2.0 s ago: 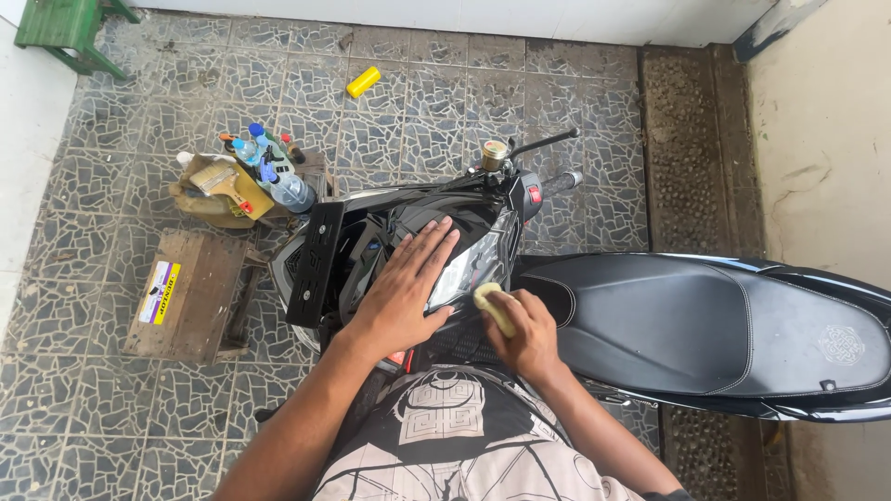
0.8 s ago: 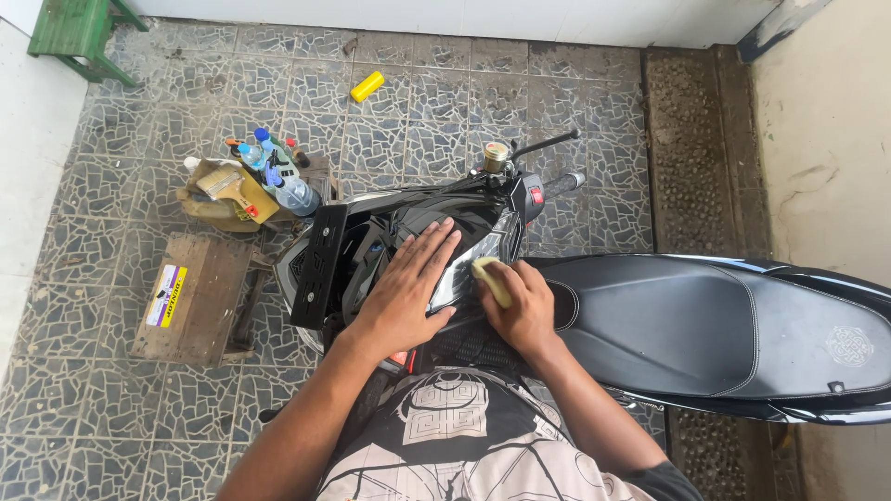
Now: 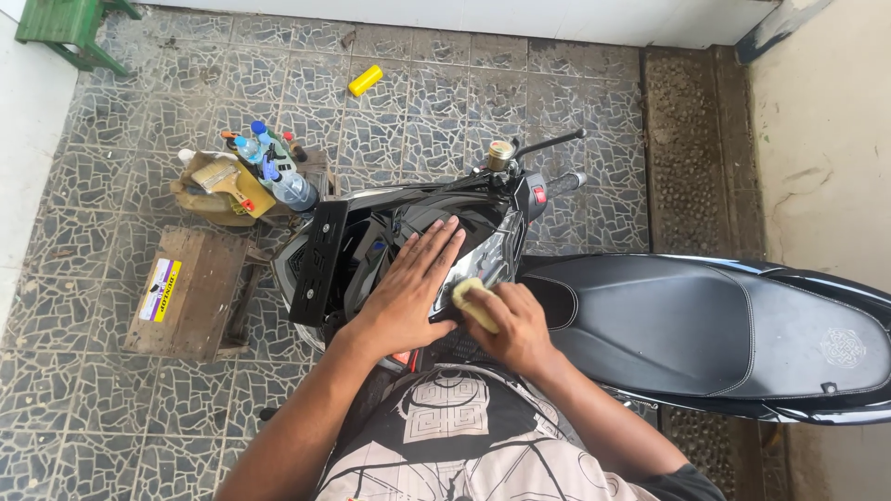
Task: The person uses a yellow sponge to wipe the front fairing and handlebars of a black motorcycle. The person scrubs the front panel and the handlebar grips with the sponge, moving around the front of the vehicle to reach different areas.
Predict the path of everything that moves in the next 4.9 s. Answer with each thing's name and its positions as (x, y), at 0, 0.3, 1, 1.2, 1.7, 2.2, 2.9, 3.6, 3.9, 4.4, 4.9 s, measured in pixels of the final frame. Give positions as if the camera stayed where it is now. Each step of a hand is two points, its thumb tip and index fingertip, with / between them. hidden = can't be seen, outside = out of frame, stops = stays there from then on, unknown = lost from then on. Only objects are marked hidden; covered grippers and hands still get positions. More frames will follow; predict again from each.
yellow sponge: (473, 302) (461, 299) (479, 283) (465, 291) (471, 281) (480, 277) (515, 241) (512, 258) (523, 225) (516, 245) (501, 271)
left hand: (448, 327)/(463, 233) (445, 329)/(462, 233) (448, 333)/(464, 232) (446, 333)/(464, 233) (448, 331)/(465, 232) (450, 328)/(465, 232) (459, 319)/(467, 229) (457, 310)/(472, 229) (457, 310)/(474, 229) (460, 304)/(482, 259) (460, 307)/(474, 262)
right hand: (469, 309)/(469, 295) (453, 305)/(453, 289) (476, 287)/(475, 272) (458, 295)/(455, 279) (463, 288)/(462, 270) (472, 286)/(471, 268) (508, 245)/(508, 229) (503, 261)/(504, 247) (514, 230)/(518, 215) (508, 247)/(512, 234) (494, 276)/(496, 263)

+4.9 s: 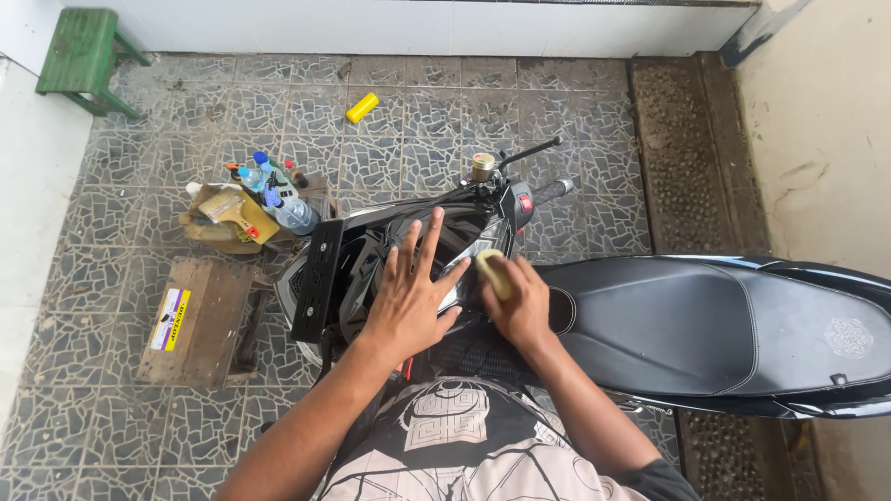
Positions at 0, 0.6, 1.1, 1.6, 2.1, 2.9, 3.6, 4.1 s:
yellow sponge: (493, 273) (480, 296) (473, 305) (466, 326) (447, 342) (476, 335) (430, 348) (439, 352)
left hand: (454, 309)/(465, 264) (452, 315)/(469, 249) (451, 315)/(475, 244) (443, 336)/(457, 242) (422, 317)/(430, 255) (420, 296)/(431, 254) (425, 292)/(440, 253) (426, 291)/(440, 254)
right hand: (487, 277)/(487, 265) (470, 303)/(471, 287) (467, 316)/(467, 297) (459, 337)/(459, 319) (439, 350)/(441, 334) (467, 334)/(472, 318) (420, 356)/(424, 335) (430, 360)/(431, 342)

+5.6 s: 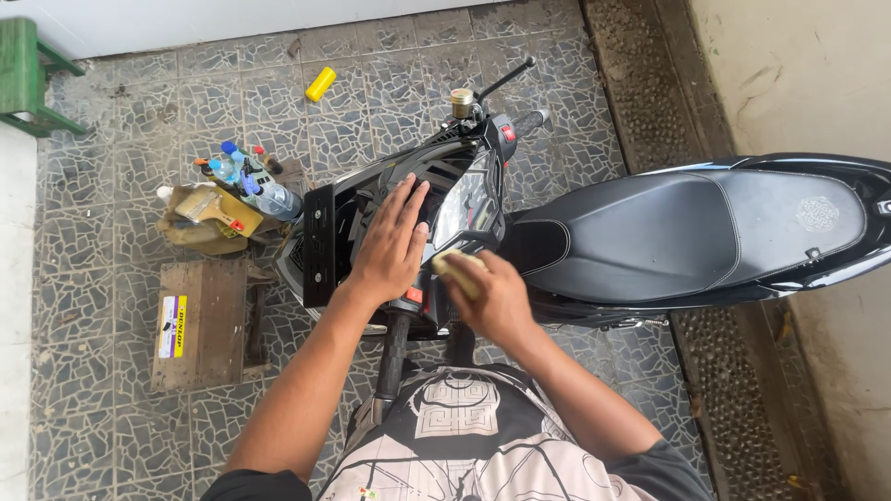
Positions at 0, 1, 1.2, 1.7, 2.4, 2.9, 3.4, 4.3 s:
yellow sponge: (457, 273) (479, 256) (465, 261) (451, 268) (451, 274) (497, 252) (505, 229) (497, 244)
left hand: (421, 226)/(427, 184) (426, 226)/(428, 183) (425, 226)/(427, 183) (423, 226)/(427, 183) (423, 227)/(428, 184) (448, 254)/(429, 183) (457, 259)/(419, 184) (461, 256)/(415, 182)
right hand: (448, 282)/(445, 262) (464, 257)/(465, 242) (447, 262)/(448, 248) (436, 272)/(434, 255) (441, 281)/(436, 262) (485, 257)/(488, 236) (501, 224)/(504, 210) (486, 249)/(485, 231)

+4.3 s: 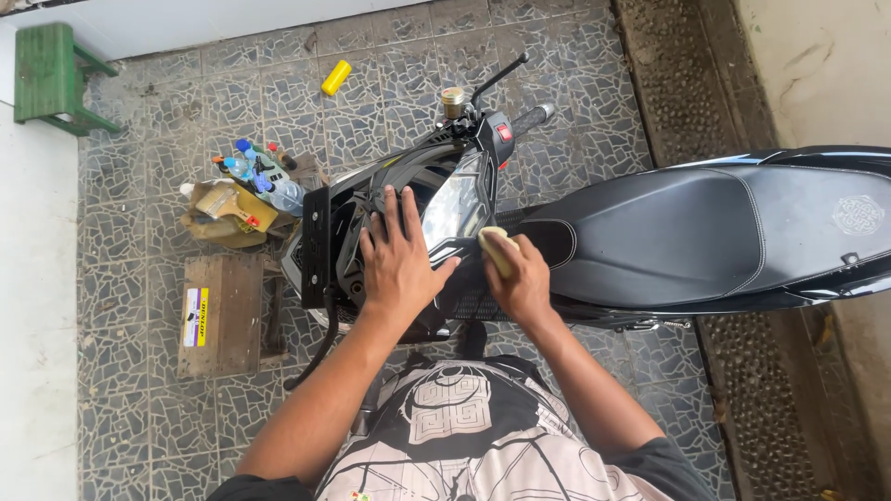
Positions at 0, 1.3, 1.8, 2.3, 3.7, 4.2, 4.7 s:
yellow sponge: (496, 249) (494, 240) (501, 265) (494, 270) (507, 258) stops
left hand: (455, 264)/(406, 190) (450, 262)/(420, 184) (449, 264)/(420, 184) (447, 264)/(415, 183) (479, 248)/(476, 191) (486, 240)/(483, 183) (486, 239)/(480, 181)
right hand: (485, 255)/(483, 236) (487, 246)/(488, 228) (491, 270)/(492, 254) (486, 271)/(486, 256) (497, 257)/(499, 242) stops

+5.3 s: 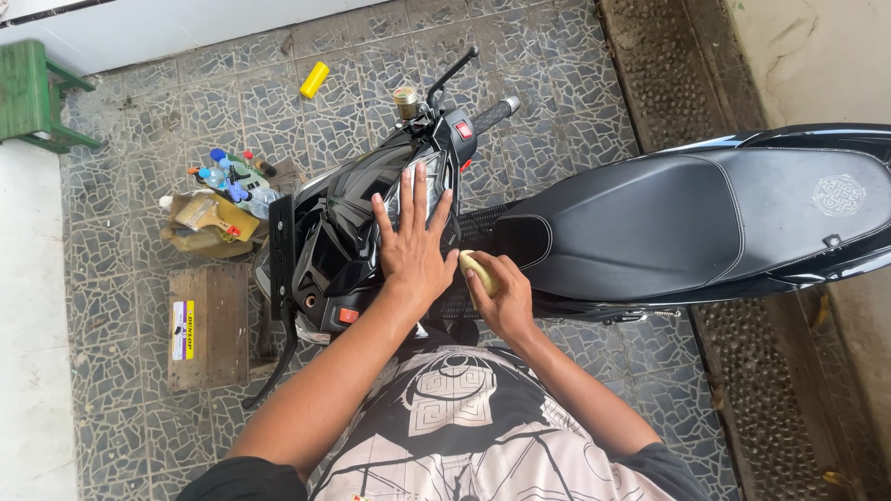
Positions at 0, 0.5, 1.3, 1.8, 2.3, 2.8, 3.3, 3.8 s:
yellow sponge: (476, 270) (475, 260) (465, 268) (467, 264) (467, 251) (467, 248) (477, 244) (474, 254)
left hand: (456, 250)/(448, 190) (442, 263)/(443, 211) (436, 274)/(443, 211) stops
right hand: (468, 270)/(468, 254) (467, 260)/(468, 246) (458, 272)/(459, 256) (456, 270)/(457, 255) (459, 260)/(455, 244) (460, 256)/(455, 240) (473, 254)/(467, 237) (470, 265)/(464, 245)

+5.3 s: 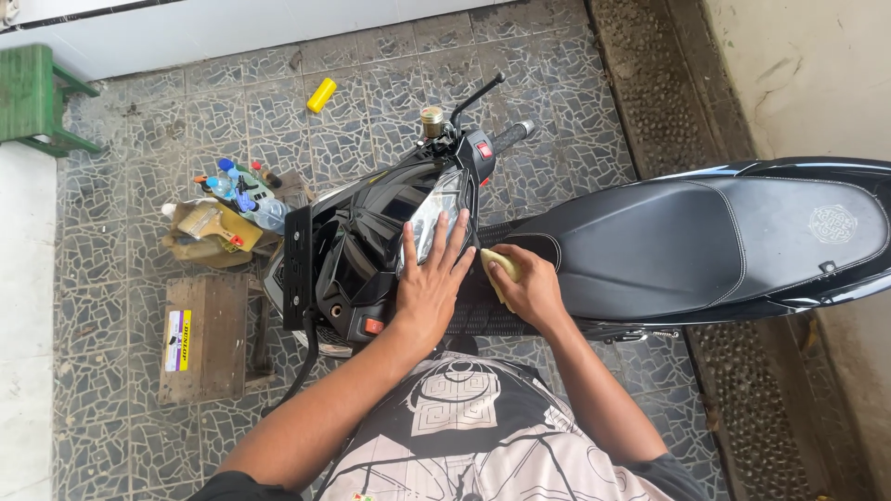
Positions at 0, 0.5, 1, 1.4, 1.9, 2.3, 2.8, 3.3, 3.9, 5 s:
left hand: (450, 292)/(472, 250) (454, 289)/(470, 254) (459, 292)/(470, 253) (467, 287)/(476, 247) (469, 291)/(476, 249) (462, 294)/(471, 256) (467, 288)/(478, 253) (461, 284)/(467, 253) (457, 295)/(472, 261) (440, 294)/(456, 237)
right hand: (491, 266)/(490, 249) (499, 261)/(498, 245) (492, 267)/(493, 252) (491, 265)/(491, 248) (491, 266)/(491, 250) (491, 265)/(491, 249) (492, 266)/(493, 249) (490, 266)/(490, 249) (489, 267)/(489, 251) (474, 273)/(473, 257)

